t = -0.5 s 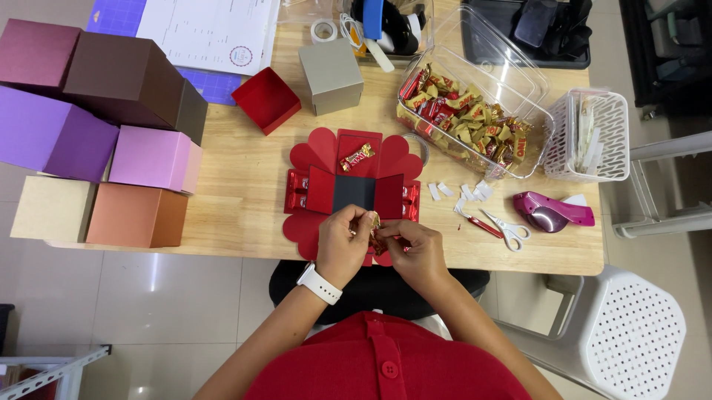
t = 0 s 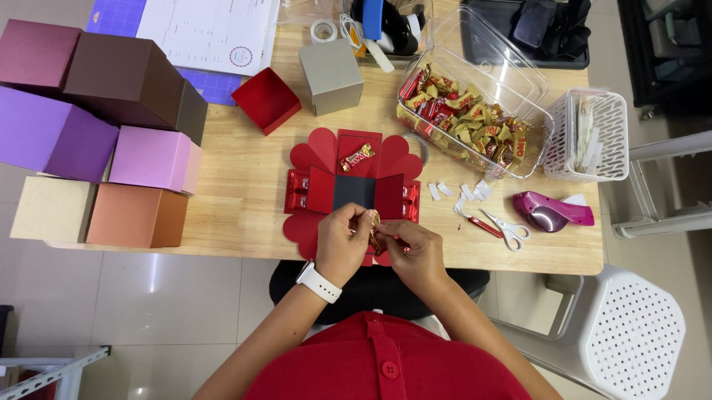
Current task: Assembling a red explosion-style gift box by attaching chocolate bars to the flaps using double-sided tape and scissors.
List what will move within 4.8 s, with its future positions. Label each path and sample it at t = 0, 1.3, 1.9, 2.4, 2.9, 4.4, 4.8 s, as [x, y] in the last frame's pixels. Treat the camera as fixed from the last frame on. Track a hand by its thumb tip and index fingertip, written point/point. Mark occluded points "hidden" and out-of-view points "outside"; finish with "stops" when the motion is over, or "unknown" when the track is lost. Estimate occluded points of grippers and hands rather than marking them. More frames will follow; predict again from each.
right hand: [380, 234]/[374, 226] [386, 236]/[382, 230] [384, 236]/[382, 233] [386, 232]/[380, 231] [401, 213]/[379, 221] [381, 231]/[368, 239] [384, 238]/[369, 234]

